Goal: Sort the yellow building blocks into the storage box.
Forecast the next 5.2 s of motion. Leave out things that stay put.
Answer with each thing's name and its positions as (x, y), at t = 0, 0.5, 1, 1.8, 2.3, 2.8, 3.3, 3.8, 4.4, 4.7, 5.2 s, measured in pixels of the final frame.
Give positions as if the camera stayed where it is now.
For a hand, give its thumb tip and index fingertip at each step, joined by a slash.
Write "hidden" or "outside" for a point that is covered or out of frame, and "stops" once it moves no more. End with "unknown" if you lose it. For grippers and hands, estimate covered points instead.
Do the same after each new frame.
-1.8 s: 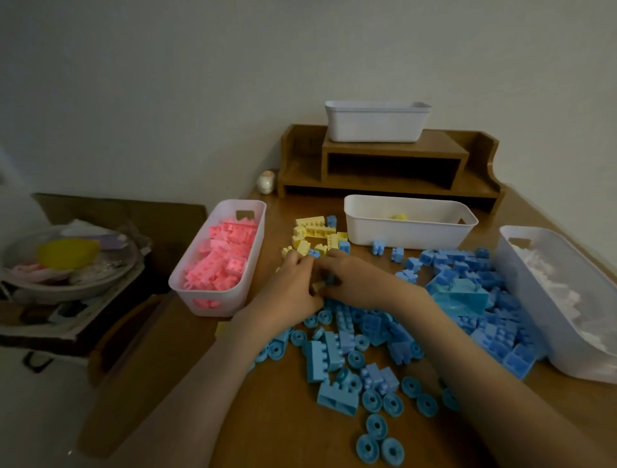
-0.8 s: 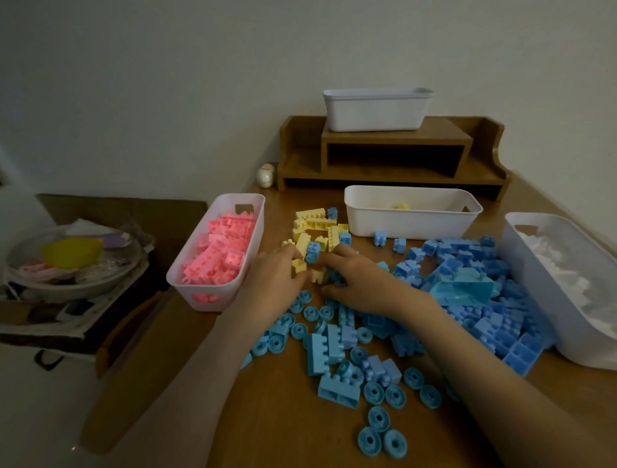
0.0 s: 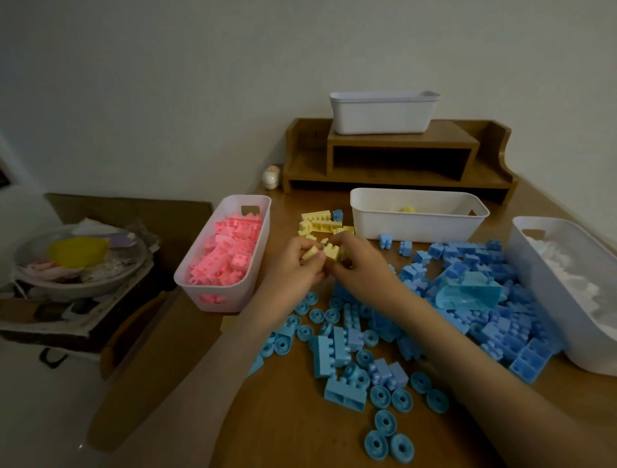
handful of yellow blocks: (333, 250) (349, 241) (350, 243) (355, 255) (366, 249) (368, 240) (407, 199) hidden hidden hidden hidden
small bunch of yellow blocks: (309, 253) (306, 247) (313, 250) (326, 257) (321, 250) (327, 247) (391, 185) hidden hidden hidden hidden
small yellow block: (228, 323) (228, 323) (228, 323) (228, 323) (228, 323) (228, 323) hidden hidden hidden (220, 330) (219, 335)
left hand: (322, 248)/(325, 242) (306, 252)/(293, 233) (315, 260)/(298, 235) (363, 258)/(353, 252) (328, 225)/(340, 230) (334, 234)/(340, 229) (395, 184)/(395, 177) (391, 192)/(391, 191) (242, 307)/(269, 290) (217, 331)/(238, 291) (238, 315)/(232, 312)
right hand: (327, 257)/(324, 237) (339, 242)/(354, 243) (340, 245)/(349, 240) (345, 239)/(334, 240) (364, 228)/(342, 229) (356, 229)/(348, 225) (410, 194)/(411, 186) (433, 179)/(436, 162) (296, 282)/(282, 276) (268, 317)/(229, 302) (284, 319)/(255, 300)

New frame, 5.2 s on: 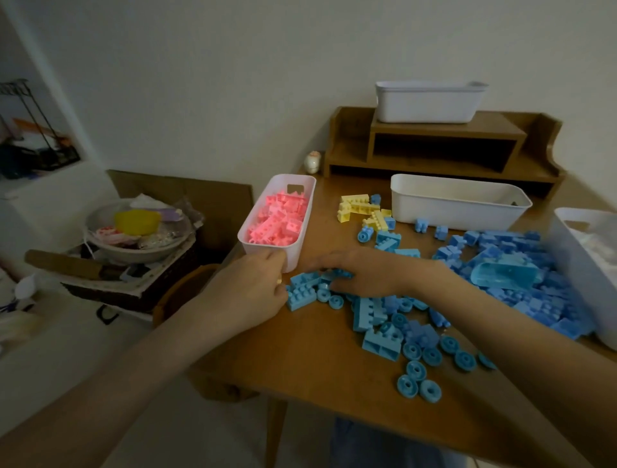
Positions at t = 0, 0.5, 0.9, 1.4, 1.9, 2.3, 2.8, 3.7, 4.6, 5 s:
small yellow block: (281, 281) (343, 230) hidden hidden hidden hidden hidden hidden hidden hidden
long yellow block: (355, 199) (355, 199) (355, 199) (358, 209) (369, 190) (413, 178) hidden hidden hidden hidden
yellow building block: (377, 221) (376, 219) (375, 218) (380, 221) (406, 189) (461, 167) (466, 191) hidden hidden hidden
long yellow block: hidden hidden hidden hidden (356, 198) (356, 198) (356, 198) (359, 199) (358, 183) (418, 157)
small yellow block: hidden hidden hidden (366, 237) (366, 237) (366, 237) (366, 237) (366, 237) (384, 198) hidden
left hand: (289, 273)/(286, 269) (353, 232)/(352, 221) (353, 181)/(361, 184) (349, 218)/(353, 209) (363, 195)/(351, 191) (408, 175)/(407, 169) (451, 191)/(453, 171) (346, 223)/(352, 201) (341, 182)/(350, 185) (398, 159)/(405, 163)
right hand: (327, 282)/(301, 265) (363, 230)/(350, 221) (378, 212)/(371, 197) (369, 234)/(369, 223) (413, 190)/(395, 174) (468, 165)/(457, 146) (459, 201)/(458, 182) (380, 224)/(367, 217) (384, 197)/(377, 187) (463, 183)/(456, 176)

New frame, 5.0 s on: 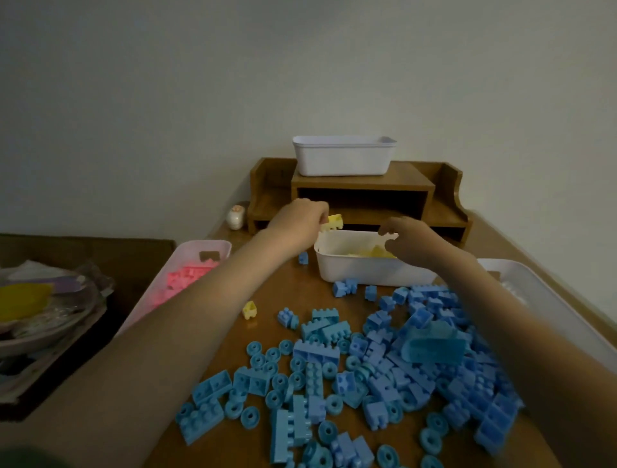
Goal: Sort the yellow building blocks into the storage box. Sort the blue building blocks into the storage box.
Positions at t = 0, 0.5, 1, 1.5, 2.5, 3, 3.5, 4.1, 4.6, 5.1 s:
white storage box: (344, 150) (344, 150) (344, 150) (344, 150) (353, 146) (352, 164) (351, 152) (357, 124) (334, 149) (251, 224)
small yellow block: (250, 310) (250, 310) (250, 310) (280, 286) hidden hidden hidden hidden hidden hidden
left hand: (317, 219)/(325, 223) (379, 235)/(384, 235) (270, 271)/(275, 266) (285, 279)/(275, 268) (331, 155)/(340, 132) (340, 166)/(347, 162) (330, 171)/(337, 168) (325, 160)/(334, 150) (288, 171)/(292, 175) (268, 230)/(274, 211)
right hand: (385, 240)/(378, 231) (396, 252)/(390, 233) (333, 271)/(320, 274) (308, 274)/(302, 270) (372, 152)/(361, 127) (357, 166)/(351, 169) (353, 174)/(353, 177) (360, 143)/(363, 144) (371, 153)/(356, 154) (299, 235)/(282, 189)

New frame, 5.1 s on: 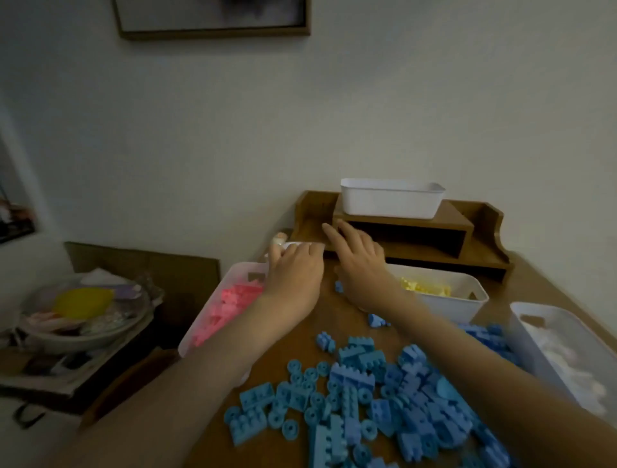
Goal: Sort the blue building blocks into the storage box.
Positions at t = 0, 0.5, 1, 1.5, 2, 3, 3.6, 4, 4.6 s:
white storage box: (297, 253) (296, 287) stops
handful of small blue blocks: hidden hidden hidden (352, 431) (362, 422) (329, 350) (325, 348) (323, 346) (325, 372)
long blue block: (352, 376) (365, 375) (379, 374) (394, 372) (400, 385) (358, 382) stops
left hand: (314, 259)/(319, 243) (335, 338)/(343, 313) (340, 366)/(347, 348) (368, 447)/(353, 422) (377, 434)/(356, 415) (332, 344)/(342, 332) (311, 339)/(320, 329) (319, 343)/(322, 338) (321, 355)/(333, 353)
right hand: (340, 266)/(328, 224) (331, 347)/(328, 335) (354, 379)/(358, 365) (379, 382)/(377, 367) (389, 400)/(385, 380) (334, 279)/(327, 262) (336, 298)/(333, 284) (323, 326)/(326, 311) (355, 390)/(342, 360)

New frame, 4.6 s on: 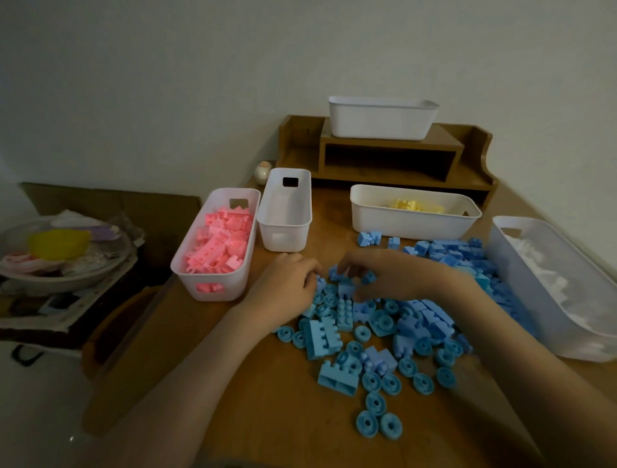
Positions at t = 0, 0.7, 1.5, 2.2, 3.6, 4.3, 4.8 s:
white storage box: (285, 209) (285, 209) (286, 204) (306, 222) (320, 227) stops
handful of small blue blocks: (319, 283) (307, 269) (307, 241) (318, 241) (308, 235) (316, 241) hidden
long blue block: (349, 288) (355, 285) (349, 283) (351, 219) hidden (323, 250) (323, 250)
left hand: (315, 268)/(325, 267) (309, 254)/(309, 259) (310, 238)/(312, 240) (327, 237)/(312, 239) (316, 234)/(311, 219) (325, 233)/(322, 225) (362, 295)/(359, 280)
right hand: (348, 295)/(335, 271) (345, 270)/(331, 263) (340, 289)/(338, 272) (337, 204)/(339, 194) (330, 255)/(316, 255) (352, 301)/(339, 294) (385, 378)/(364, 331)

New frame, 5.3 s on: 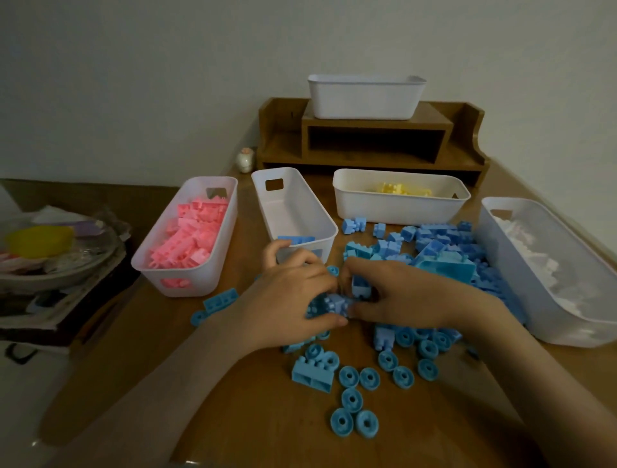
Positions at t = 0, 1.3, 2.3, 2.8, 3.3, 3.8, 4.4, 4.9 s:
white storage box: (294, 214) (294, 214) (294, 214) (295, 218) (291, 213) (313, 198) (322, 194) (324, 196)
handful of blue blocks: (349, 297) (372, 272) (366, 269) (371, 244) (354, 218) (308, 242) stops
small blue block: hidden (333, 314) (295, 224) (305, 235) hidden hidden hidden hidden
left hand: (351, 317)/(335, 298) (322, 296)/(335, 298) (304, 225)/(297, 221) (294, 224)/(293, 203) (269, 235)/(272, 234) (284, 240)/(277, 212) (286, 239)/(278, 202) (290, 246)/(282, 205)
right hand: (337, 308)/(340, 293) (362, 277)/(364, 265) (346, 267)/(354, 263) (361, 232)/(368, 232) (349, 207)/(350, 208) (300, 208)/(283, 182) (322, 230)/(310, 212) (314, 222)/(310, 203)

